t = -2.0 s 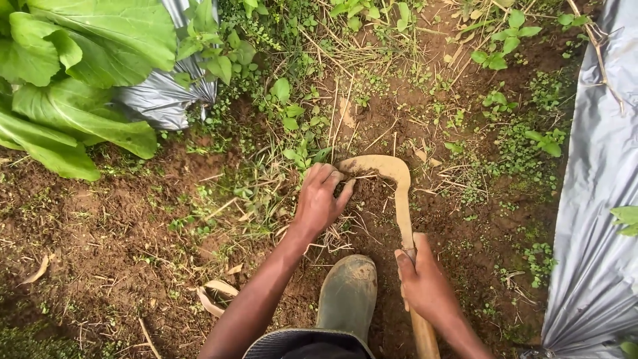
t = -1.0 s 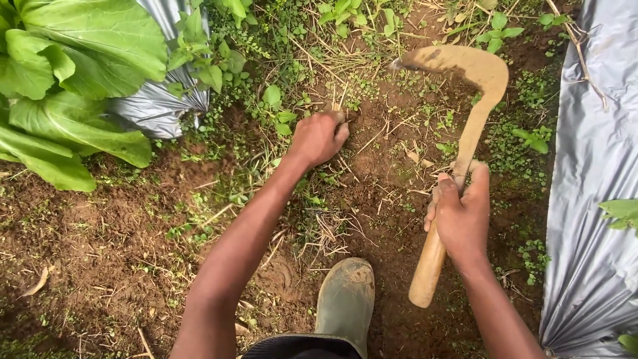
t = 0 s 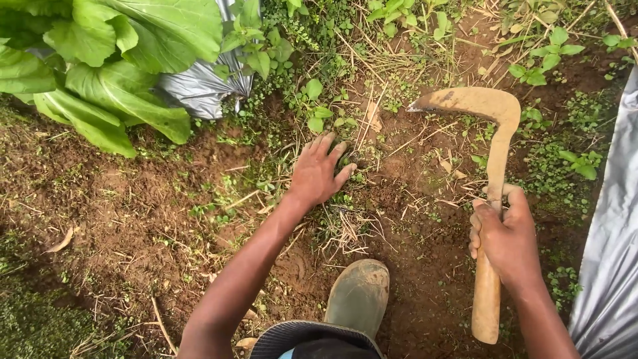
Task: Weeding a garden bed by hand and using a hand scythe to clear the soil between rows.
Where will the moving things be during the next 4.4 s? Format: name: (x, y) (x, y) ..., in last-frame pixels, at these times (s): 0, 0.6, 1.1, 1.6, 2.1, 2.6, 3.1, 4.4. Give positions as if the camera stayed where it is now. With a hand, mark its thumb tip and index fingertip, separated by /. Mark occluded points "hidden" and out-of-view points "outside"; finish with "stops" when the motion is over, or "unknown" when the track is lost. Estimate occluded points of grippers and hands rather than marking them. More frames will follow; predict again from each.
sickle with wooden handle: (496, 172) (426, 141) (422, 120) (395, 117) (424, 115) (412, 118) (415, 112) (412, 118)
left hand: (356, 165)/(344, 140) (344, 167)/(331, 158) (340, 171)/(329, 160) (344, 177)/(328, 158) (359, 198)/(332, 180) (350, 175)/(327, 163) (346, 169)/(324, 160) (340, 174)/(335, 169)
right hand: (477, 204)/(482, 198) (413, 177)/(415, 163) (410, 166)/(410, 151) (395, 160)/(391, 145) (432, 155)/(426, 138) (421, 154)/(417, 140) (420, 155)/(415, 144) (423, 156)/(418, 146)

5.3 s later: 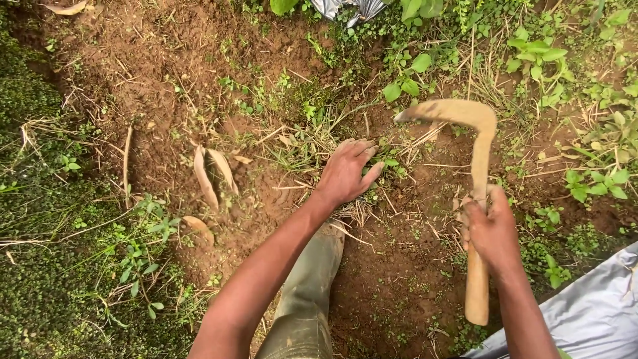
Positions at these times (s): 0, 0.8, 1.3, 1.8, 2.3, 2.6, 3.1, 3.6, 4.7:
sickle with wooden handle: (480, 172) (500, 169) (506, 159) (464, 185) (491, 173) (464, 187) (486, 175) (458, 194) (478, 188)
bunch of pulled weeds and grass: (309, 147) (309, 147) (309, 147) (309, 147) (309, 147) (309, 147) (309, 147) (309, 147) (353, 165)
left hand: (382, 164)/(375, 151) (395, 120)/(392, 114) (388, 142)/(382, 151) (398, 150)/(405, 140) (395, 157)/(395, 144) (396, 159)/(403, 138) (399, 164)/(403, 139) (392, 180)/(392, 149) (336, 164)/(320, 140)
right hand: (469, 204)/(469, 194) (486, 196)/(486, 185) (487, 188)/(487, 178) (464, 215)/(464, 207) (477, 201)/(479, 191) (461, 218)/(463, 207) (472, 206)/(475, 198) (456, 222)/(455, 213) (461, 216)/(462, 215)

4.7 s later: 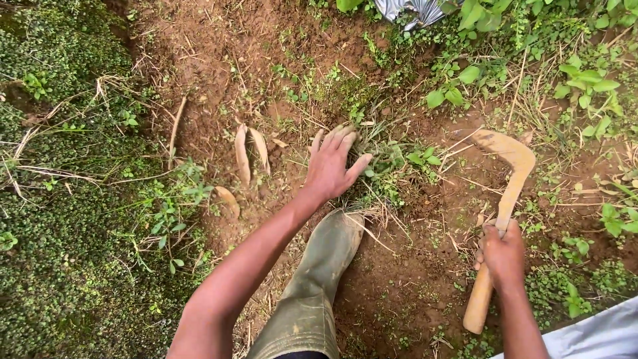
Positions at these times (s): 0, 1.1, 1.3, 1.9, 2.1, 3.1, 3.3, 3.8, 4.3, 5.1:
left hand: (371, 154)/(358, 132) (359, 132)/(359, 133) (355, 119)/(352, 130) (374, 143)/(369, 145) (372, 132)/(361, 142) (342, 140)/(334, 145) (313, 110)/(293, 87) (304, 133)/(307, 126) (296, 106)/(298, 101) (320, 159)/(320, 158)

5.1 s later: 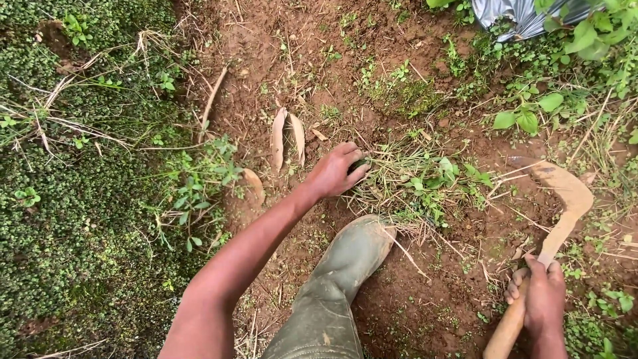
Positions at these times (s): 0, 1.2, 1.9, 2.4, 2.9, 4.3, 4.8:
left hand: (364, 163)/(362, 161) (358, 140)/(344, 159) (330, 134)/(328, 134) (382, 169)/(384, 175) (335, 201)/(323, 185) (220, 146)/(225, 169) (272, 186)/(267, 196)

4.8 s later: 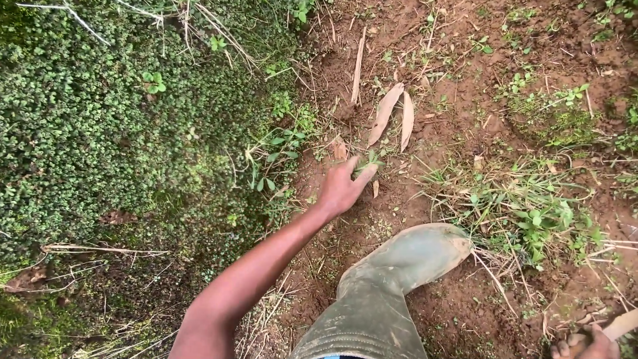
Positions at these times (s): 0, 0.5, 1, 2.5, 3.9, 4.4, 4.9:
sickle with wooden handle: (620, 326) (613, 333) (613, 330) (476, 151) (389, 161) (483, 189) (537, 124)
long pale pinkish dry leaf: (385, 113) (385, 113) (385, 113) (405, 126) (452, 147) (456, 149) (458, 153)
long tan dry leaf: (408, 120) (408, 120) (408, 120) (424, 158) (436, 142) (485, 163) (456, 155)
thin dry stick: (358, 66) (358, 66) (358, 66) (362, 128) (379, 151) (463, 164) (540, 89)
left hand: (372, 165)/(359, 172) (304, 139)/(300, 112) (335, 155)/(325, 167) (388, 208)/(382, 175) (354, 231)/(355, 207) (415, 252)/(413, 217) (408, 229)/(410, 217)
right hand: (584, 332)/(579, 330) (590, 334)/(579, 341) (589, 334)/(586, 334) (496, 168)/(500, 176) (406, 171)/(408, 162) (508, 211)/(507, 200) (533, 153)/(531, 158)

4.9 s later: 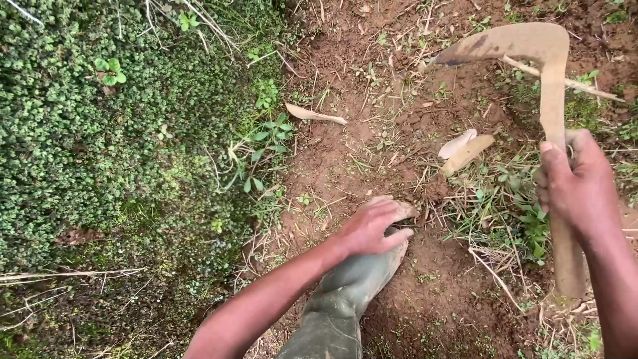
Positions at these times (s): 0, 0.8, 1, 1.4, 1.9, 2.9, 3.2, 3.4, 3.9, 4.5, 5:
sickle with wooden handle: (552, 118) (626, 265) (629, 221) (521, 40) (491, 138) (527, 103) (494, 115) (516, 103) (499, 108) (511, 56) (471, 126)
thin dry stick: (563, 80) outside outside outside (493, 86) (577, 7) stops
left hand: (410, 230)/(411, 216) (458, 29)/outside (451, 41)/(449, 11) (426, 131)/(430, 120) (425, 161)/(422, 133) (429, 54)/(426, 51) (413, 50)/(412, 52) (396, 67)/(395, 68) (385, 68)/(375, 49) (370, 70)/(369, 69) (404, 124)/(401, 108)
right hand: (547, 150)/(543, 155) (601, 285)/(598, 289) (600, 247)/(594, 252) (510, 76)/(503, 76) (496, 166)/(493, 162) (505, 131)/(506, 124) (476, 149)/(478, 143) (499, 132)/(497, 127) (491, 136)/(488, 132) (488, 93)/(485, 89) (479, 161)/(474, 156)

